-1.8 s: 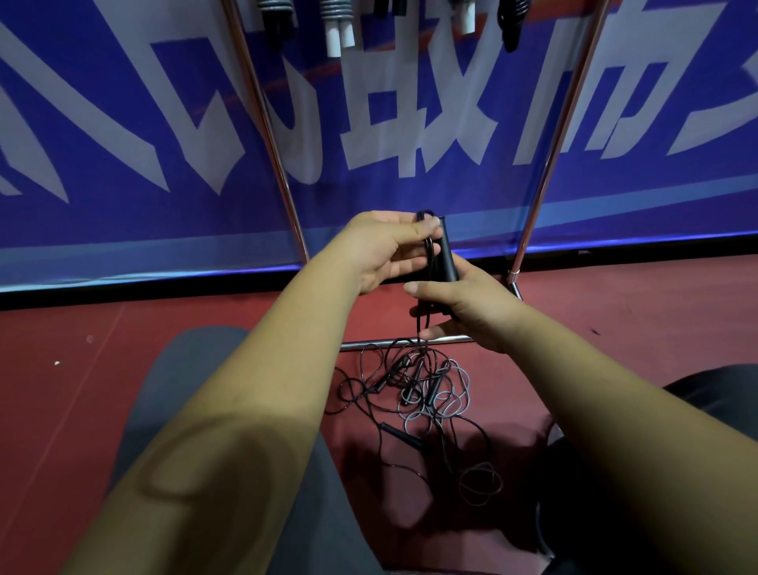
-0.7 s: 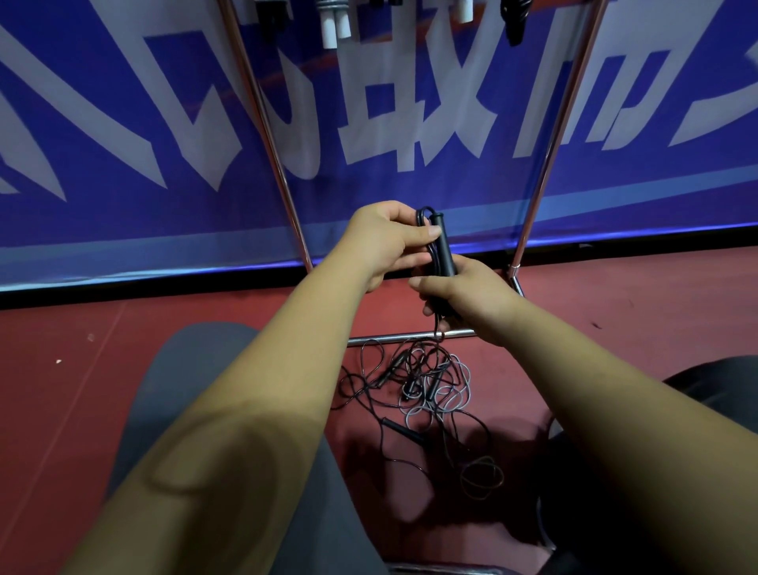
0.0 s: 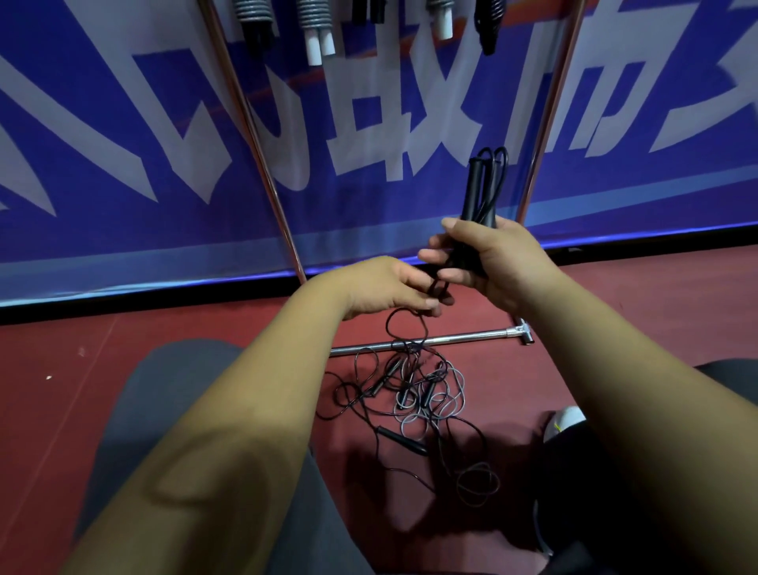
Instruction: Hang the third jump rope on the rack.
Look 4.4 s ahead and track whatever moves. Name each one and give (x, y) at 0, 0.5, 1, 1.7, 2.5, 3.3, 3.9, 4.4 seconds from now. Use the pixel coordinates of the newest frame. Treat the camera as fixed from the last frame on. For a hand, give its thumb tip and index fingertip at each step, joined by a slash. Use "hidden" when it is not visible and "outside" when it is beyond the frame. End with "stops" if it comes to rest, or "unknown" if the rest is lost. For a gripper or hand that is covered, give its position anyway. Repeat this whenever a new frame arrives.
black jump rope: (476, 216) (519, 211) (483, 216) (463, 235) (408, 359) (429, 269) (434, 251) (430, 266)
left hand: (434, 305)/(444, 304) (399, 317)/(382, 318) (413, 326)/(396, 288) (410, 306)/(393, 311) (411, 304)/(420, 294) (401, 292)/(387, 292) (429, 238)/(412, 269) (415, 229)/(416, 239)
right hand: (446, 221)/(446, 226) (490, 212)/(489, 218) (453, 223)/(456, 227) (438, 261)/(438, 263) (423, 394)/(398, 388) (407, 284)/(412, 284) (421, 259)/(424, 270) (413, 265)/(414, 268)

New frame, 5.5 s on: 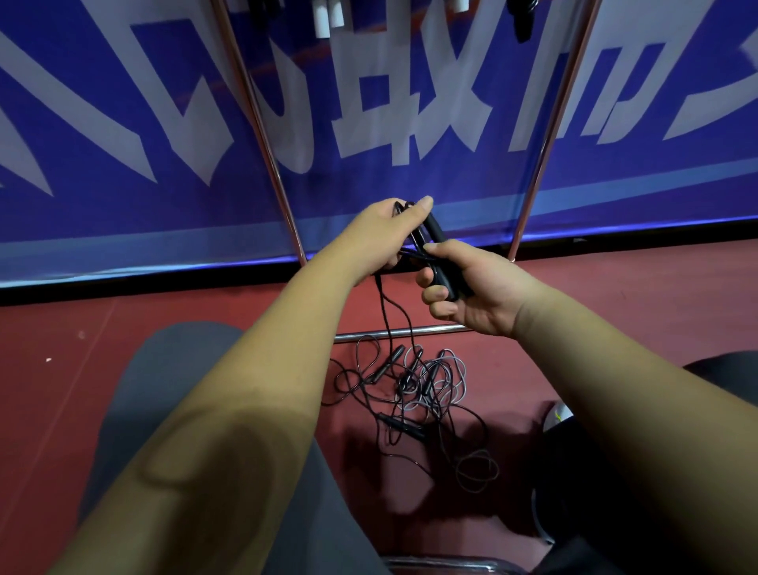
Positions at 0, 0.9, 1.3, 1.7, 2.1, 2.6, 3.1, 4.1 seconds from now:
black jump rope: (438, 251) (438, 247) (411, 309) (413, 316) (432, 291) (430, 293) (442, 264) (429, 261)
left hand: (427, 197)/(413, 234) (398, 297)/(397, 312) (418, 288)/(424, 282) (418, 287)/(427, 274) (402, 285)/(409, 274) (404, 255)/(395, 255) (428, 291)/(389, 275) (421, 211)/(411, 237)
right hand: (424, 253)/(423, 260) (431, 255)/(422, 262) (420, 329)/(384, 328) (413, 340)/(413, 336) (423, 308)/(422, 306) (430, 316)/(426, 316) (442, 227)/(422, 268) (428, 257)/(416, 263)

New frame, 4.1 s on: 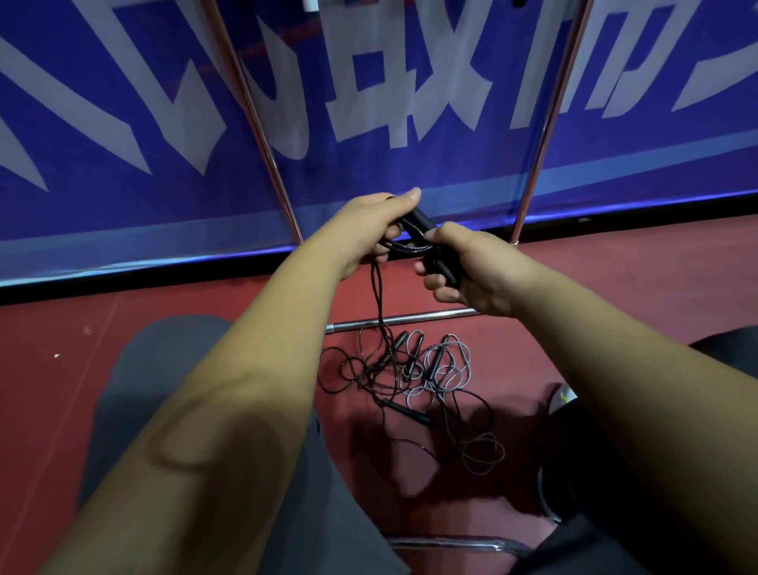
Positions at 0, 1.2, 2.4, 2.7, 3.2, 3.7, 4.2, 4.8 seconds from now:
black jump rope: (429, 243) (455, 231) (433, 293) (438, 264) (446, 240) (439, 245) (432, 240) (432, 242)
left hand: (419, 192)/(410, 219) (400, 260)/(406, 264) (415, 259)/(430, 255) (397, 277)/(390, 270) (423, 242)/(409, 251) (431, 206)/(414, 242) (408, 196)/(423, 203) (417, 195)/(421, 199)
right hand: (427, 239)/(416, 246) (448, 219)/(446, 239) (425, 302)/(434, 307) (427, 264)/(434, 274) (444, 210)/(434, 247) (437, 224)/(421, 244) (434, 227)/(412, 245) (427, 226)/(404, 246)

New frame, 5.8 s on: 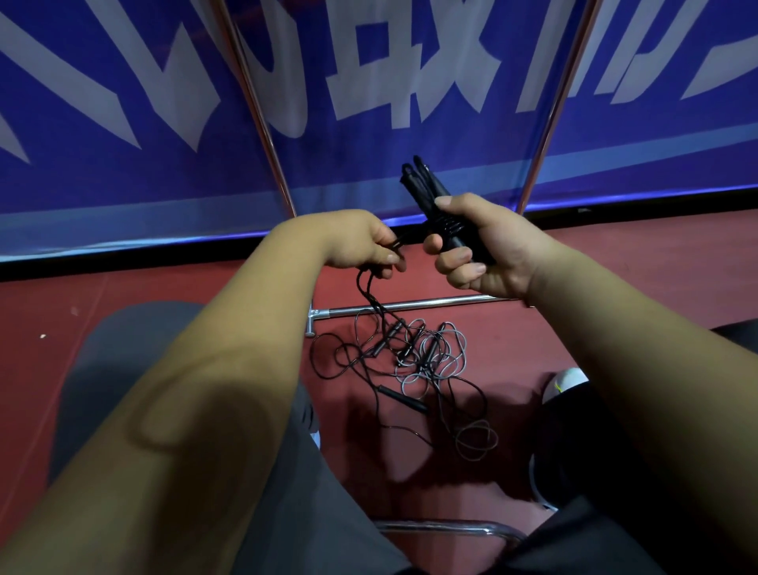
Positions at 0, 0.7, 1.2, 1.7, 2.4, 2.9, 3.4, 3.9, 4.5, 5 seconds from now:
black jump rope: (448, 218) (440, 286) (446, 230) (463, 228) (434, 293) (445, 279) (447, 245) (451, 235) (440, 228) (439, 234)
left hand: (395, 257)/(401, 264) (414, 260)/(436, 250) (406, 240)/(401, 249) (421, 246)/(431, 251) (393, 269)/(408, 272) (402, 265)/(418, 251) (415, 231)/(409, 232) (418, 223)/(411, 238) (420, 190)/(422, 202) (435, 181)/(423, 207)
right hand: (437, 206)/(442, 225) (424, 287)/(432, 297) (448, 190)/(430, 236) (455, 198)/(444, 230) (418, 281)/(388, 312) (426, 268)/(431, 289) (451, 214)/(432, 242) (445, 201)/(434, 236) (443, 194)/(415, 238) (435, 201)/(408, 236)

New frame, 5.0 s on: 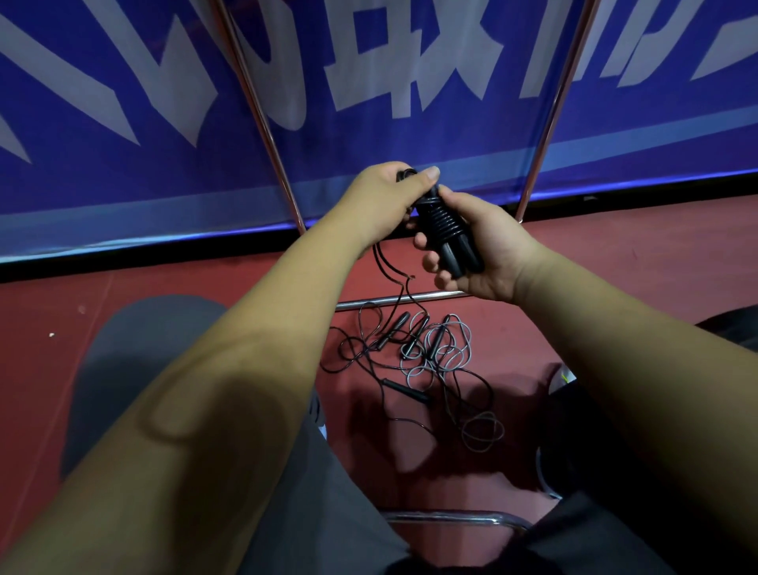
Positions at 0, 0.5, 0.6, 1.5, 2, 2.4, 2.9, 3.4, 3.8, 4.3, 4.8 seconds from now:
black jump rope: (442, 224) (460, 218) (454, 224) (444, 274) (453, 249) (457, 244) (455, 236) (449, 278) (458, 266) (455, 248) (450, 246)
left hand: (437, 170)/(424, 197) (411, 234)/(420, 243) (408, 247)/(410, 247) (408, 244)/(419, 231) (403, 255)/(391, 222) (421, 235)/(409, 238) (411, 250)/(406, 259) (405, 246)/(415, 249) (413, 229)/(418, 220) (399, 244)/(399, 247) (407, 253)/(406, 241)
right hand: (437, 191)/(410, 227) (455, 186)/(438, 224) (446, 190)/(432, 234) (419, 259)/(424, 280) (435, 213)/(430, 241) (446, 208)/(438, 235) (440, 200)/(428, 234) (420, 257)/(396, 298) (431, 238)/(435, 266) (440, 209)/(433, 239) (434, 202)/(422, 238)

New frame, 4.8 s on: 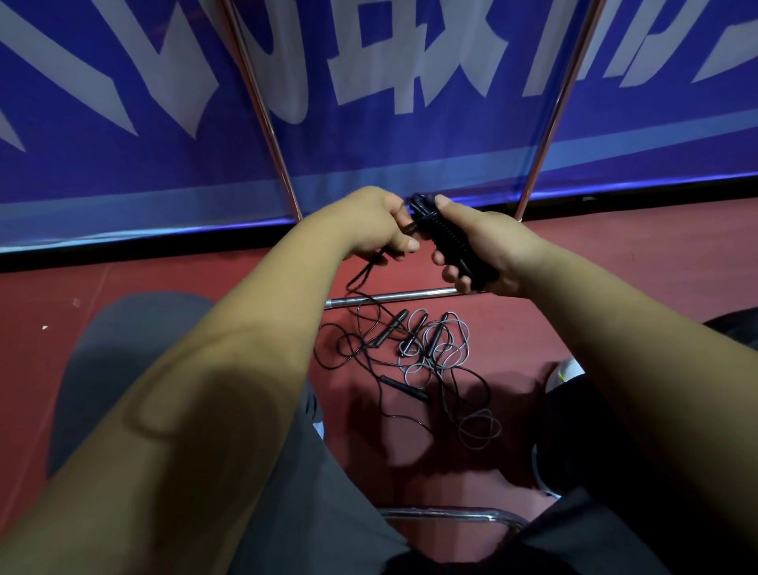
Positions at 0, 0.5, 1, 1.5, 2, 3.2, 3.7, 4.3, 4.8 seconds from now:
black jump rope: (452, 243) (461, 227) (450, 244) (446, 250) (449, 233) (470, 230) (477, 217) (440, 310) (446, 286)
left hand: (410, 250)/(408, 237) (404, 259)/(406, 258) (424, 194)/(420, 217) (419, 208)/(423, 222) (422, 191)/(428, 205) (442, 250)/(431, 264) (429, 234)/(414, 255) (433, 258)/(421, 266) (439, 219)/(426, 222)
right hand: (438, 199)/(424, 235) (447, 186)/(430, 231) (437, 202)/(424, 251) (432, 212)/(410, 248) (439, 191)/(418, 237) (455, 185)/(445, 227) (464, 173)/(450, 221) (404, 291)/(398, 332) (409, 260)/(417, 275)

